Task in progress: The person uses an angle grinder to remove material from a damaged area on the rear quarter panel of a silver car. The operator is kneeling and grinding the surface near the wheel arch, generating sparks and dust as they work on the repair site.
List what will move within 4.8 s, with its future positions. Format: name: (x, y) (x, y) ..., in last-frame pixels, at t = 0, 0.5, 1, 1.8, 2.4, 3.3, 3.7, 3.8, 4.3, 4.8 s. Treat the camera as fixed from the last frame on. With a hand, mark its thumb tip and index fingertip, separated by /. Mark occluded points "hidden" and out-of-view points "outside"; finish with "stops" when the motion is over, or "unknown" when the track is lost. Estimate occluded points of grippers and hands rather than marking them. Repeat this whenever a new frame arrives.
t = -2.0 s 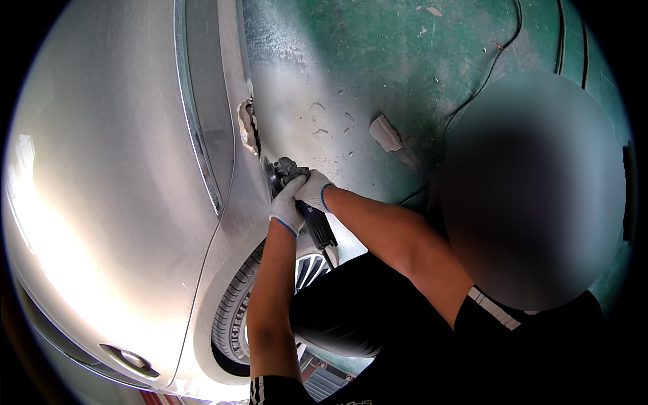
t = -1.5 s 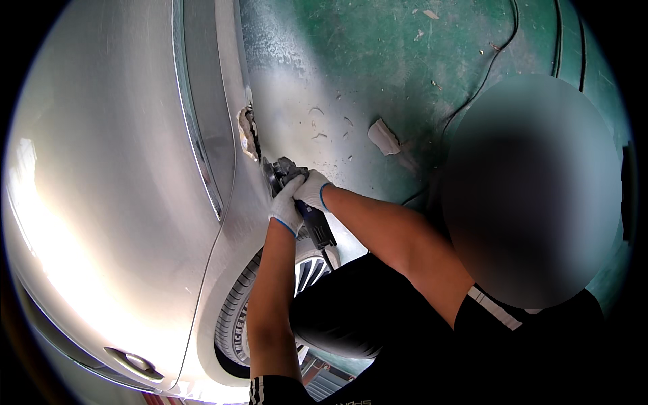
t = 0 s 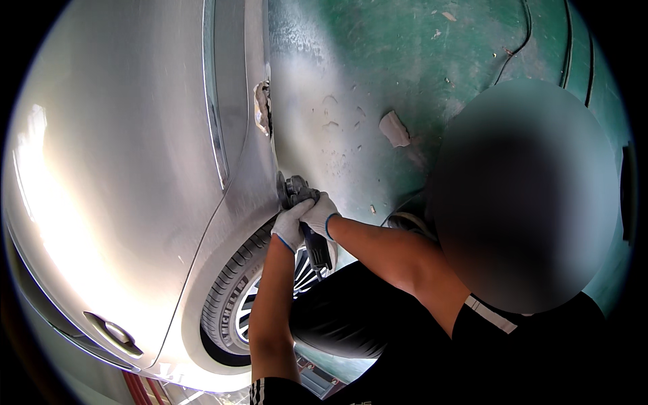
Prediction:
dark corded angle grinder: (307, 226) (307, 223) (307, 219) (308, 222) (308, 211) (309, 222) (307, 224) (306, 222) (305, 215) (304, 204)
left hand: (309, 201)/(314, 196) (310, 199)/(311, 192) (307, 193)/(312, 189) (309, 195)/(313, 188) (308, 184)/(312, 177) (307, 194)/(313, 189) (308, 199)/(311, 192) (306, 197)/(310, 191) (306, 191)/(311, 185) (305, 178)/(311, 172)
right hand: (298, 213)/(315, 200) (299, 209)/(316, 197) (297, 205)/(315, 192) (298, 207)/(318, 193) (296, 196)/(319, 183) (298, 208)/(319, 194) (297, 210)/(317, 197) (295, 207)/(315, 195) (295, 201)/(315, 189) (294, 189)/(316, 176)

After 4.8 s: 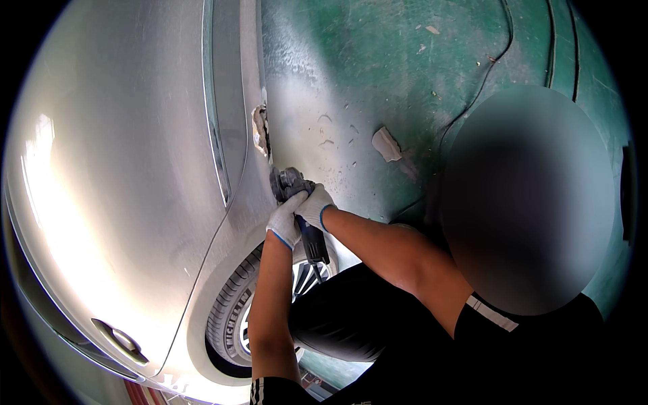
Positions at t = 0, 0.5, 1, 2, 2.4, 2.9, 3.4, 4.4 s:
right hand: (293, 205)/(314, 192) (297, 217)/(316, 204) (298, 217)/(314, 205) (292, 199)/(314, 187) (295, 202)/(316, 191) (296, 204)/(316, 190) (293, 203)/(315, 187) (294, 211)/(316, 196)

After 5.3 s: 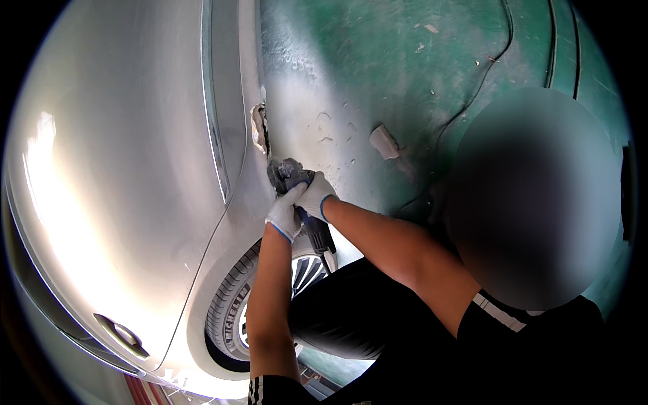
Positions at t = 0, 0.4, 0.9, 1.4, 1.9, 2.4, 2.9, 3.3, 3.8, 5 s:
dark corded angle grinder: (304, 210) (305, 206) (310, 206) (308, 198) (311, 204) (310, 202) (308, 202) (313, 211) (314, 209) (305, 227)
left hand: (301, 185)/(307, 179) (303, 181)/(309, 176) (305, 180)/(311, 176) (305, 174)/(309, 169) (306, 178)/(310, 173) (302, 180)/(309, 175) (306, 182)/(313, 178) (308, 190)/(314, 184) (309, 185)/(316, 181) (305, 207)/(306, 201)
right hand: (293, 197)/(315, 182) (296, 195)/(317, 179) (298, 198)/(316, 181) (299, 191)/(315, 175) (301, 196)/(317, 178) (300, 195)/(316, 177) (301, 199)/(318, 181) (303, 204)/(319, 184) (305, 201)/(321, 182) (294, 217)/(314, 201)

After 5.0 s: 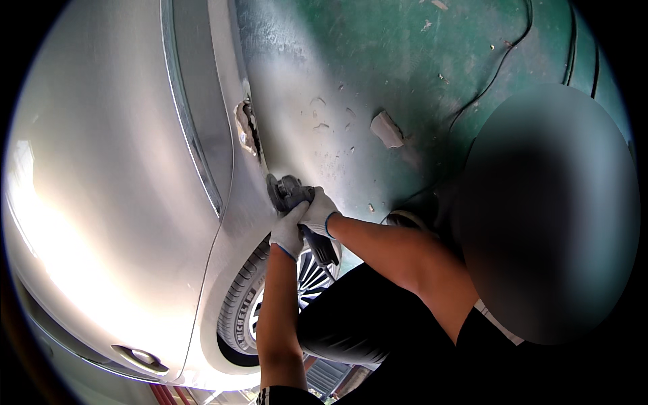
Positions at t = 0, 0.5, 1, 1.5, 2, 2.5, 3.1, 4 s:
dark corded angle grinder: (305, 224) (304, 238) (300, 224) (303, 236) (307, 235) (305, 228) (306, 218) (306, 217)
left hand: (304, 204)/(305, 196) (304, 218)/(304, 208) (299, 207)/(302, 198) (303, 219)/(305, 209) (302, 212)/(307, 208) (305, 206)/(305, 201) (303, 197)/(306, 197) (301, 195)/(304, 194)
right hand: (292, 215)/(312, 194) (291, 227)/(312, 206) (288, 214)/(309, 195) (291, 228)/(313, 207) (294, 228)/(314, 208) (294, 219)/(311, 201) (296, 211)/(306, 199) (296, 208)/(300, 199)

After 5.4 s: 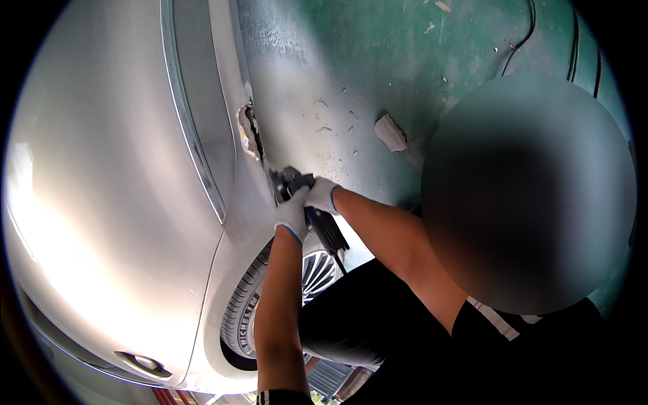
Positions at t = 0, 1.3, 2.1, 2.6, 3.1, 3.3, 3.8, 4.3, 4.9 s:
dark corded angle grinder: (311, 211) (309, 231) (324, 247) (311, 246) (319, 252) (313, 248) (319, 250) stops
left hand: (305, 188)/(307, 190) (307, 205)/(310, 203) (319, 222)/(326, 218) (307, 229)/(312, 223) (313, 229)/(320, 224) (309, 226)/(314, 221) (314, 226)/(322, 221) stops
right hand: (298, 204)/(299, 195) (300, 223)/(304, 214) (313, 241)/(334, 223) (300, 241)/(317, 221) (308, 246)/(325, 225) (301, 242)/(316, 220) (308, 242)/(326, 224) stops

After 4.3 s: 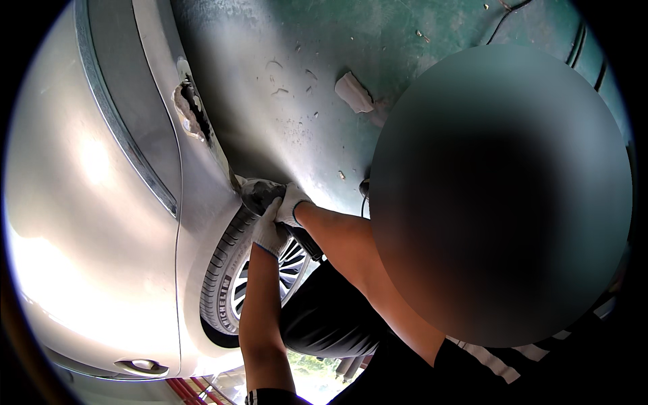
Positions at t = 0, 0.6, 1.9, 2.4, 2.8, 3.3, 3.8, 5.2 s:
dark corded angle grinder: (286, 223) (287, 220) (306, 185) (307, 197) (298, 206) (287, 212) (286, 215) (288, 200)
left hand: (277, 199)/(286, 193) (276, 197)/(286, 189) (238, 183)/(257, 201) (269, 194)/(277, 198) (278, 189)/(300, 186) (276, 190)/(285, 182) (276, 193)/(284, 185) (285, 192)/(279, 177)
right hand: (274, 213)/(292, 191) (275, 213)/(291, 190) (291, 175)/(315, 157) (292, 187)/(313, 169) (281, 198)/(304, 177) (273, 206)/(289, 180) (275, 207)/(290, 183) (274, 195)/(284, 173)

